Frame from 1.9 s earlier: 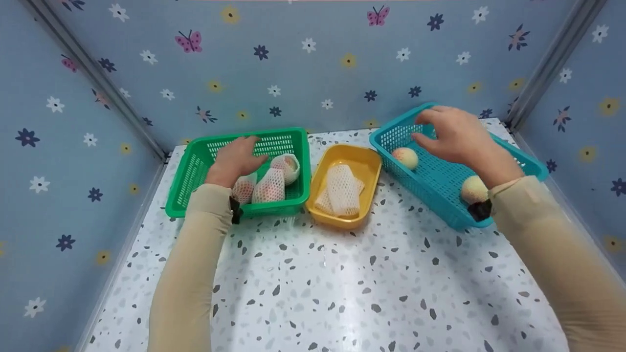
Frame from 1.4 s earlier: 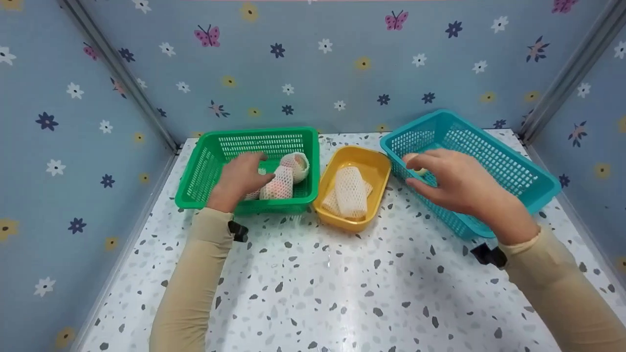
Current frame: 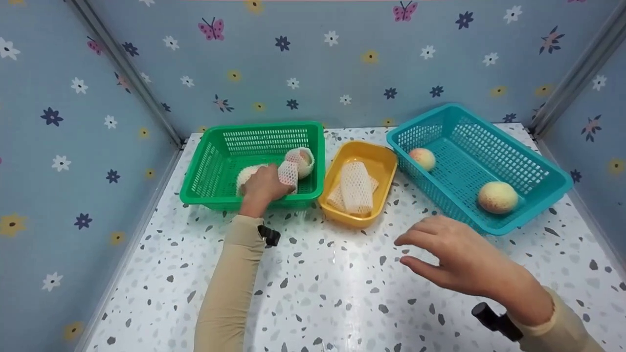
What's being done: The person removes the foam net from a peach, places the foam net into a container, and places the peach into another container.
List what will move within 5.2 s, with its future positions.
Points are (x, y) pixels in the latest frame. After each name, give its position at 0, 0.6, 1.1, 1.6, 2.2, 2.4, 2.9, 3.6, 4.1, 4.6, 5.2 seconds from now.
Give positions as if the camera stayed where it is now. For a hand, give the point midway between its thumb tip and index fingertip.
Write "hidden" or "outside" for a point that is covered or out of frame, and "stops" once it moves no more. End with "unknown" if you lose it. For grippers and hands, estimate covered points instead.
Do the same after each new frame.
yellow-red peach: (282, 182) (282, 181) (284, 180) (283, 175) (283, 171) (285, 168) (300, 168) (343, 197) (363, 227) (374, 241) (378, 245)
white foam net: (287, 176) (287, 175) (289, 174) (288, 169) (286, 166) (287, 163) (301, 163) (343, 193) (363, 225) (375, 240) (378, 244)
left hand: (279, 176) (281, 180) (277, 172) (280, 173) (280, 164) (279, 161) (296, 157) (340, 186) (360, 217) (372, 232) (375, 237)
right hand: (391, 249) (388, 253) (390, 255) (393, 254) (394, 253) (396, 254) (402, 253) (410, 247) (406, 246) (406, 243) (403, 241)

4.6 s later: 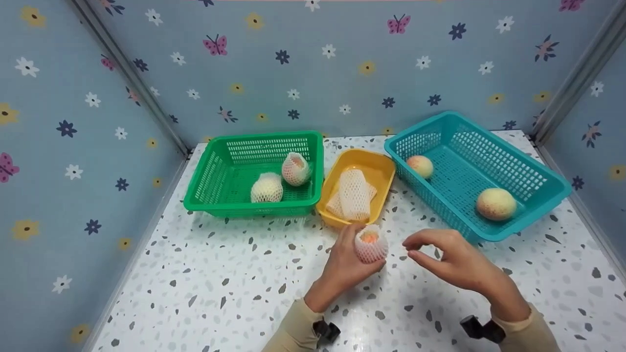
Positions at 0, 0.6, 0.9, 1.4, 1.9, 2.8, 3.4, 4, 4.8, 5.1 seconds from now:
left hand: (368, 238) (371, 243) (371, 241) (370, 238) (371, 231) (372, 229) (349, 215) (324, 212) stops
right hand: (398, 248) (396, 246) (395, 247) (395, 248) (392, 250) (391, 253) (383, 242) (356, 232) (364, 236) (365, 230)

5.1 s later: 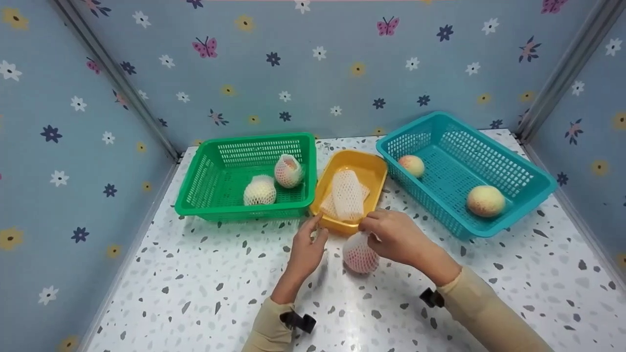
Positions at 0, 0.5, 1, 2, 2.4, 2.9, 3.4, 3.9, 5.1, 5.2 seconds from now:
yellow-red peach: (361, 256) (353, 263) (344, 270) stops
white foam net: (360, 252) (359, 243) (358, 224) (364, 165) (363, 170) (357, 182) stops
right hand: (359, 230) (360, 215) (365, 204) (369, 169) (364, 172) (351, 187) (343, 198) stops

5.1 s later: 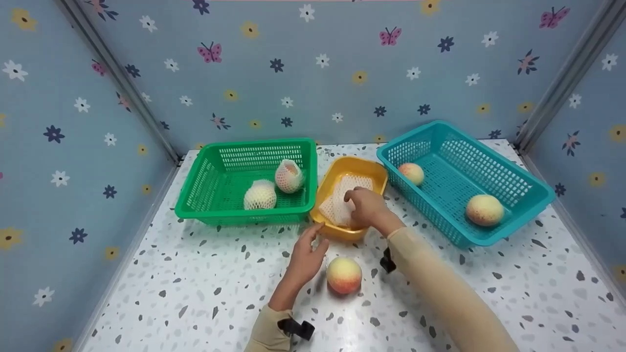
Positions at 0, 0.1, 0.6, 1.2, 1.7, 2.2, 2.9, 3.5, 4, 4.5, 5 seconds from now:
yellow-red peach: (343, 276) (343, 276) (343, 276) (343, 276) (343, 276) (342, 278) (360, 269) (418, 234) (450, 210) (466, 196) (465, 201)
left hand: (319, 225) (318, 225) (315, 231) (313, 233) (316, 232) (317, 233) (318, 234) (319, 235) (319, 240) stops
right hand: (342, 204) (342, 202) (348, 211) (338, 251) (330, 264) (327, 276) (346, 267) (401, 232) (432, 205) (448, 188) (449, 194)

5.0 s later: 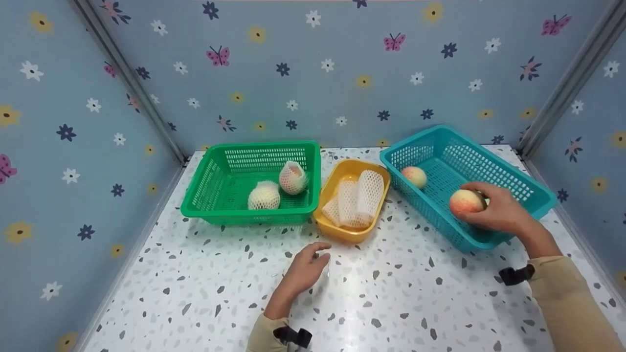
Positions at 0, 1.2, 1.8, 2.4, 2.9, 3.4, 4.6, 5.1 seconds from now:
yellow-red peach: (468, 204) (463, 217) (463, 221) stops
right hand: (451, 197) (445, 211) (445, 216) (447, 217) (447, 213) (447, 210) (456, 213) (430, 233)

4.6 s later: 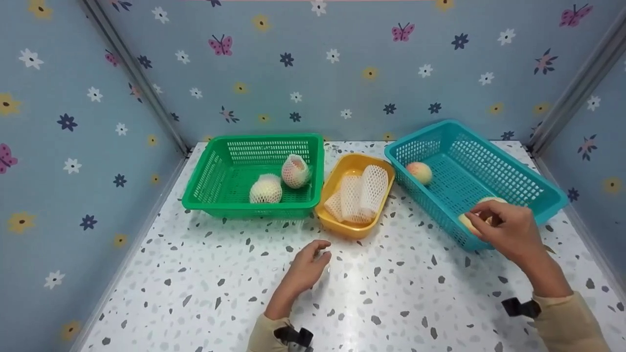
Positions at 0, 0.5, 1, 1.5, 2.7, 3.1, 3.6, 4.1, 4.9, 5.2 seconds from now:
peach wrapped in white foam net: (295, 171) (295, 171) (295, 171) (295, 171) (295, 171) (295, 171) (298, 171) (296, 168) (298, 155) (300, 156)
left hand: (323, 242) (324, 240) (314, 213) (307, 163) (297, 158) (297, 164) (294, 164) (293, 160) (298, 149) (300, 152)
right hand: (461, 212) (434, 232) (422, 245) (419, 248) (419, 250) (419, 252) (428, 250) stops

